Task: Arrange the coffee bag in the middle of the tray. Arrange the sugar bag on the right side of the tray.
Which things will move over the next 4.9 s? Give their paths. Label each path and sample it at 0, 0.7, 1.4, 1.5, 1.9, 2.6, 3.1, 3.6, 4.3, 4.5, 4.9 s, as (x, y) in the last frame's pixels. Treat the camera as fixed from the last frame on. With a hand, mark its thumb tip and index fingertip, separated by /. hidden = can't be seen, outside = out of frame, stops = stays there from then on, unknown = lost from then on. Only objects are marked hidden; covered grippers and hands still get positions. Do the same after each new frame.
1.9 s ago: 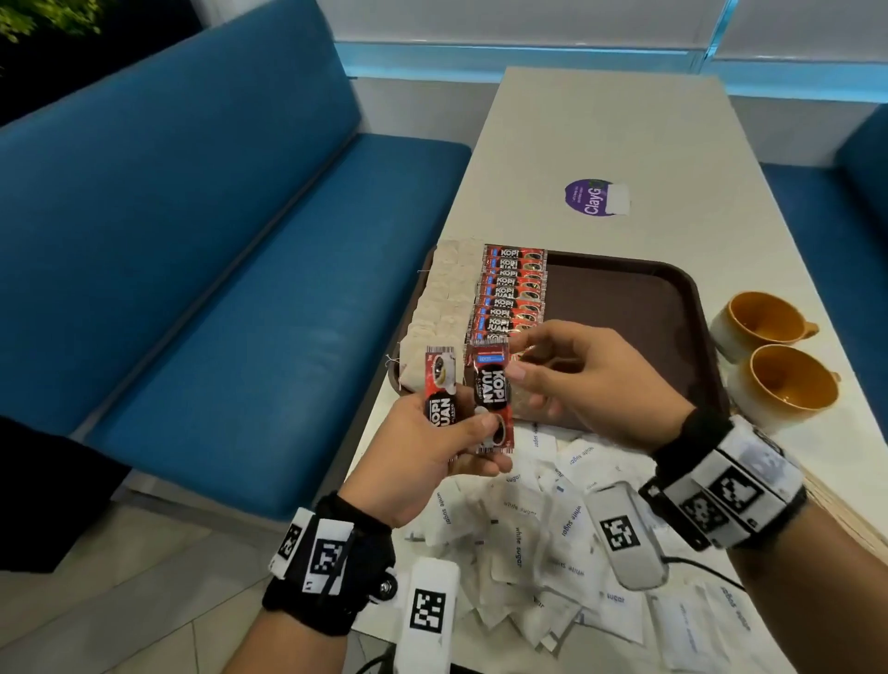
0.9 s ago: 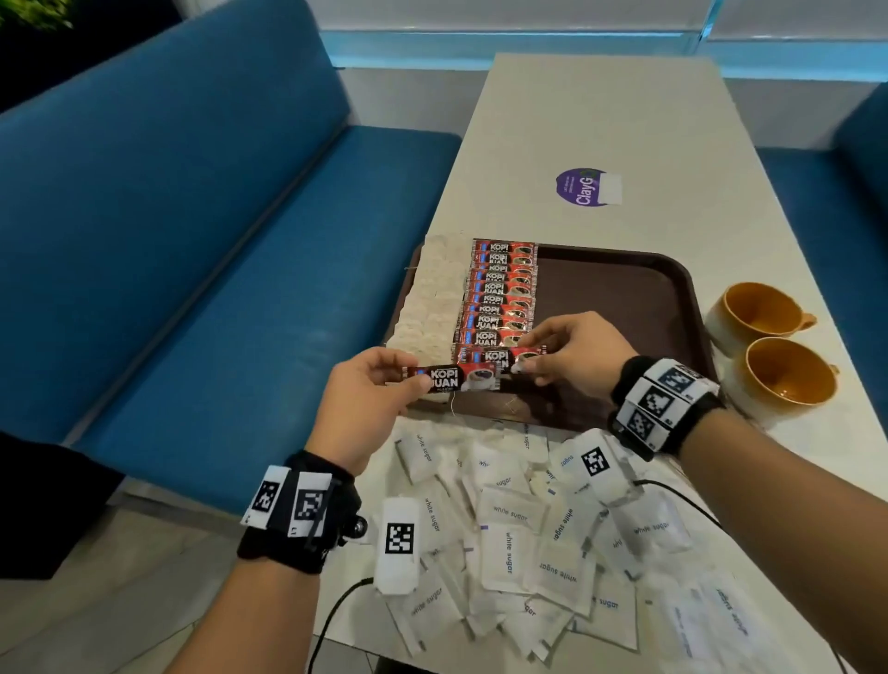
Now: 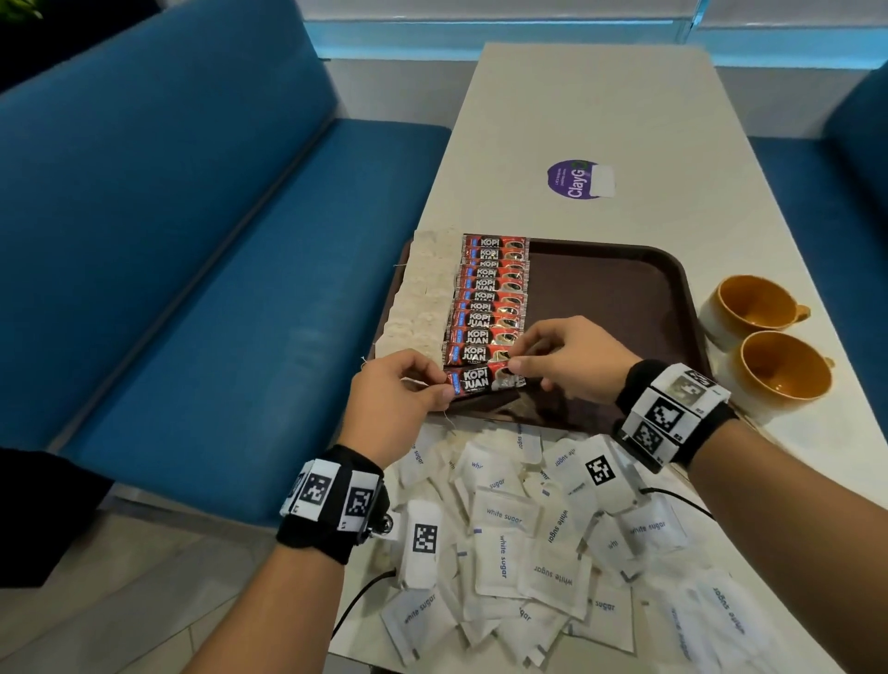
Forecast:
red and black coffee sachet: (484, 378) (491, 388) (499, 349) (511, 336) (500, 370) (484, 384) stops
bunch of white sugar packets: hidden hidden hidden hidden hidden hidden hidden hidden hidden (449, 587) (549, 592)
left hand: (445, 396)/(438, 387) (468, 405)/(454, 408) (496, 422)/(487, 390) (497, 417)/(487, 382) (483, 406)/(483, 386) (461, 406)/(464, 385) (455, 403)/(462, 386) (420, 550)/(430, 517) (455, 629)/(433, 583) (453, 615)/(439, 594) (545, 589)/(530, 581)
right hand: (506, 360)/(515, 360) (524, 388)/(531, 382) (533, 366)/(544, 359) (541, 354)/(553, 347) (534, 374)/(539, 370) (514, 387)/(530, 369) (513, 389)/(526, 369) (599, 512)/(613, 500) (656, 625)/(712, 540) (647, 615)/(680, 552) (653, 621)/(679, 593)

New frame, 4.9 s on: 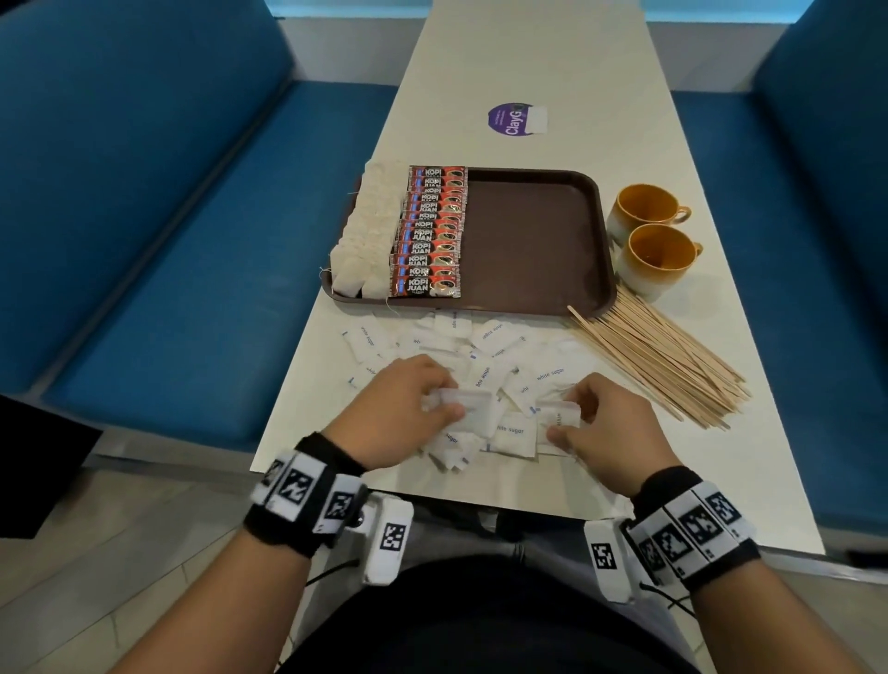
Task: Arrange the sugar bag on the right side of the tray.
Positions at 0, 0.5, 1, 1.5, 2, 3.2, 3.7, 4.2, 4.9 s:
bunch of white sugar packets: (466, 410) (494, 421) (476, 383) (498, 387) (479, 332) (325, 397) (341, 397) (354, 382) (420, 348)
left hand: (463, 407)/(453, 405) (477, 408)/(485, 403) (472, 374)/(473, 369) (492, 369)/(493, 368) (460, 339)/(481, 323) (329, 387)/(336, 381) (344, 388)/(351, 385) (356, 368)/(360, 364) (436, 328)/(442, 327)
right hand: (549, 433)/(567, 410) (564, 401)/(560, 389) (534, 386)/(535, 344) (561, 385)/(562, 367) (484, 339)/(498, 320) (417, 424)/(424, 330) (424, 407)/(415, 317) (425, 371)/(433, 343) (420, 364)/(420, 310)

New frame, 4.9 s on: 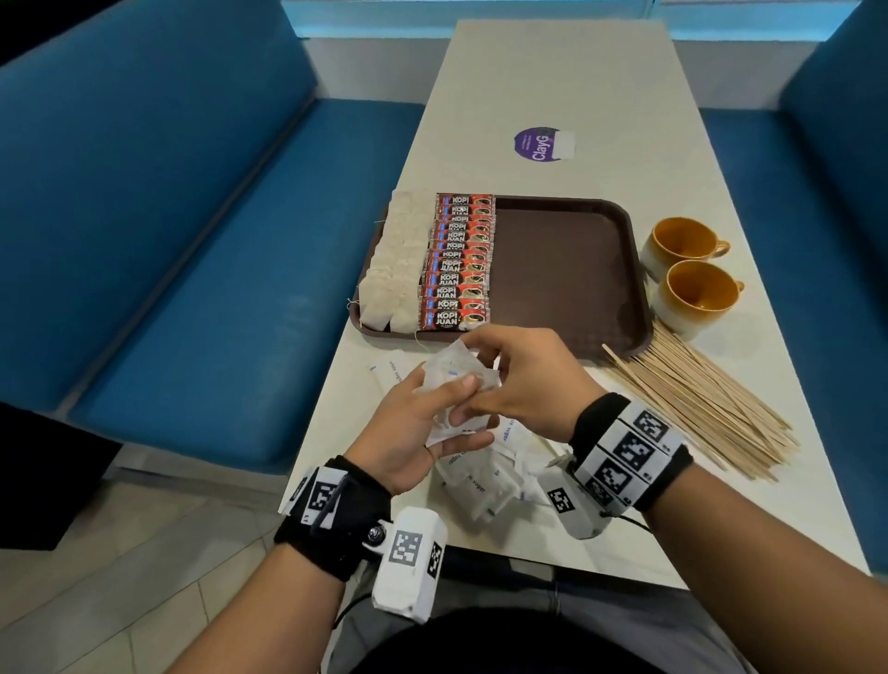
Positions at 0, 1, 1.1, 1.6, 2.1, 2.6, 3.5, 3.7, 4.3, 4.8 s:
bunch of white sugar packets: (455, 395) (426, 407) (447, 407) (484, 417) (456, 449) (480, 457) (500, 433) (496, 430) (445, 424) (472, 414)
white sugar packet: hidden hidden hidden hidden hidden hidden hidden hidden (560, 411) (553, 389)
left hand: (473, 376)/(477, 371) (427, 364)/(445, 368) (432, 353)/(474, 369) (515, 415)/(507, 362) (488, 446)/(483, 426) (504, 459)/(504, 446) (517, 388)/(533, 389) (520, 402)/(523, 400) (459, 398)/(466, 392) (483, 373)/(495, 375)
right hand: (456, 412)/(455, 354) (495, 369)/(496, 370) (476, 383)/(479, 382) (509, 389)/(499, 392) (597, 421)/(585, 362) (594, 435)/(589, 393) (498, 443)/(505, 397) (502, 425)/(509, 385) (548, 440)/(560, 381) (537, 397)/(543, 383)

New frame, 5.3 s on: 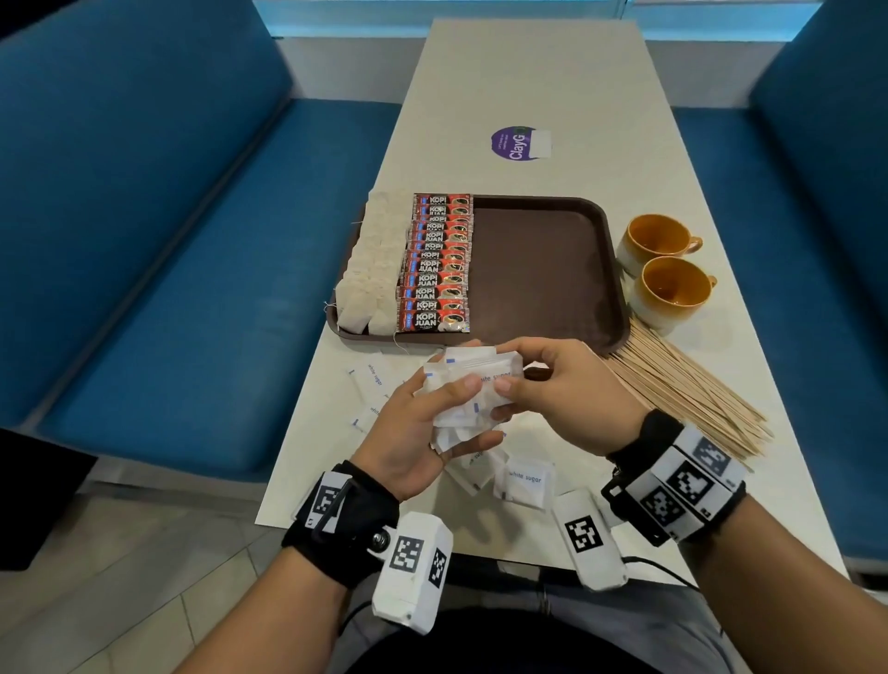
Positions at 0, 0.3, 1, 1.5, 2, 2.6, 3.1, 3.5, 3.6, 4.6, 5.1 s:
bunch of white sugar packets: (463, 399) (459, 405) (435, 351) (430, 309) (425, 301) (427, 293) (442, 303) (452, 332) (449, 328) (428, 308) (429, 304)
white sugar packet: (486, 378) (484, 384) (508, 291) (511, 186) (492, 206) (491, 200) stops
white sugar packet: hidden hidden hidden hidden hidden hidden (462, 284) (482, 292) (483, 279) (492, 212) (490, 201)
left hand: (476, 380)/(486, 354) (462, 379)/(483, 373) (442, 331)/(452, 323) (446, 289)/(446, 285) (437, 282)/(436, 283) (430, 276)/(440, 269) (449, 263)/(459, 280) (471, 291)/(475, 298) (463, 287)/(466, 296) (433, 279)/(448, 284) (441, 310)/(449, 281)
right hand: (497, 383)/(487, 364) (513, 377)/(509, 367) (525, 286)/(527, 278) (520, 179)/(520, 174) (503, 191)/(503, 193) (471, 190)/(474, 189) (474, 297)/(477, 293) (495, 278)/(493, 284) (497, 264)/(496, 270) (501, 210)/(513, 203) (504, 182)/(511, 183)

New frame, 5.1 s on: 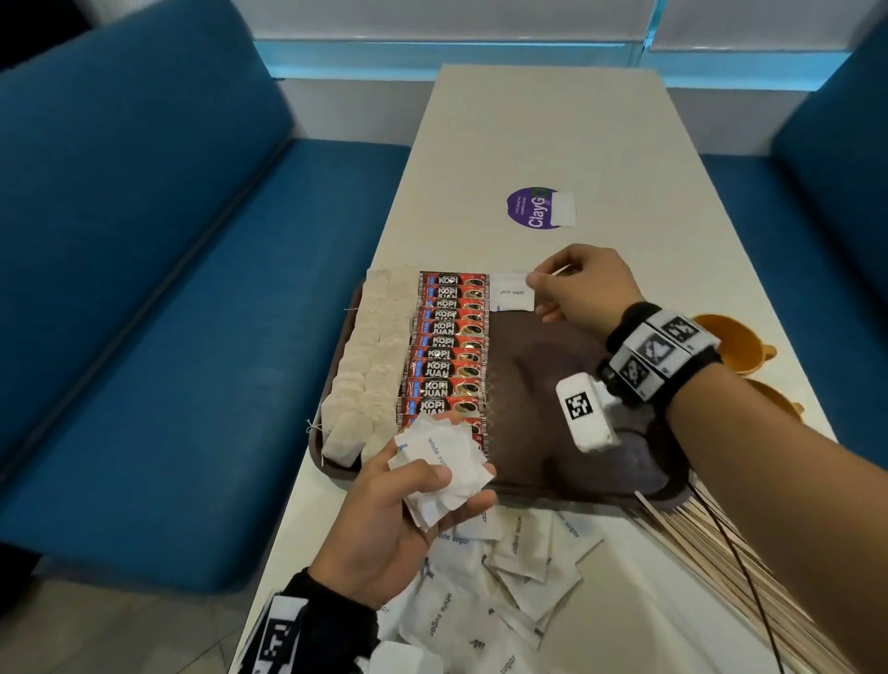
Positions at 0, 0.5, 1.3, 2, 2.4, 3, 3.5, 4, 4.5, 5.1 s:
bunch of white sugar packets: (441, 467) (462, 492) (478, 528) (455, 497) (458, 488) (454, 486) (461, 508) (469, 546) (461, 526) (447, 502)
white sugar packet: hidden (479, 464) (509, 483) (524, 324) (510, 306) stops
white sugar packet: hidden hidden hidden hidden hidden hidden (498, 477) (537, 517) (527, 505) (529, 317)
left hand: (458, 487)/(466, 423) (496, 498)/(490, 439) (497, 476)/(513, 473) (463, 452)/(476, 455) (462, 444)/(483, 456) (471, 491)/(484, 450) (497, 517)/(499, 450) (499, 502)/(500, 482) (486, 487)/(490, 476) (471, 486)/(475, 457)
right hand: (531, 277)/(540, 278) (509, 481)/(519, 466) (529, 499)/(520, 477) (536, 330)/(542, 327) (518, 309)/(531, 303) (533, 284)/(542, 281) (520, 504)/(522, 473) (547, 511)/(536, 511) (542, 501)/(528, 497) (536, 328)/(549, 313)

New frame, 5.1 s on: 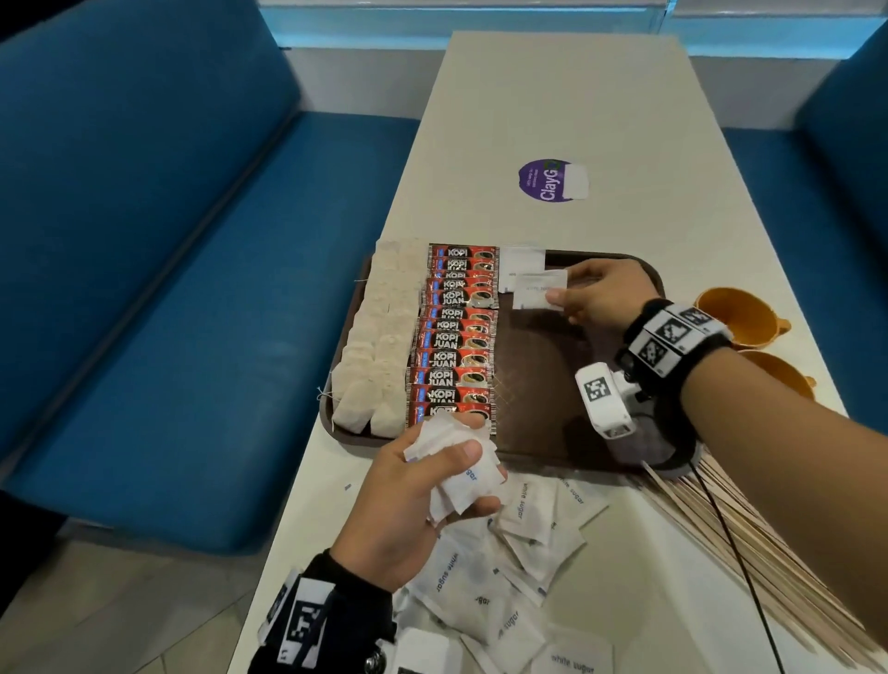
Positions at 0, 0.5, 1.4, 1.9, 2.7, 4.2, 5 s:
bunch of white sugar packets: (455, 466) (449, 454) (464, 476) (473, 497) (445, 453) (480, 483) (480, 485)
white sugar packet: (540, 289) (522, 287) stops
white sugar packet: hidden hidden (499, 457) (522, 476) (527, 307) (534, 321) (534, 321)
white sugar packet: hidden hidden hidden hidden (453, 463) (514, 457) (530, 421)
left hand: (479, 449)/(484, 424) (468, 440)/(476, 418) (500, 484)/(494, 419) (503, 444)/(495, 434) (455, 413)/(470, 406) (513, 476)/(508, 433) (497, 447)/(502, 430)
right hand: (547, 300)/(559, 286) (526, 290)/(544, 280) (512, 476)/(518, 460) (539, 471)/(537, 461) (535, 313)/(548, 306) (528, 492)/(535, 466) (554, 434)/(551, 421)

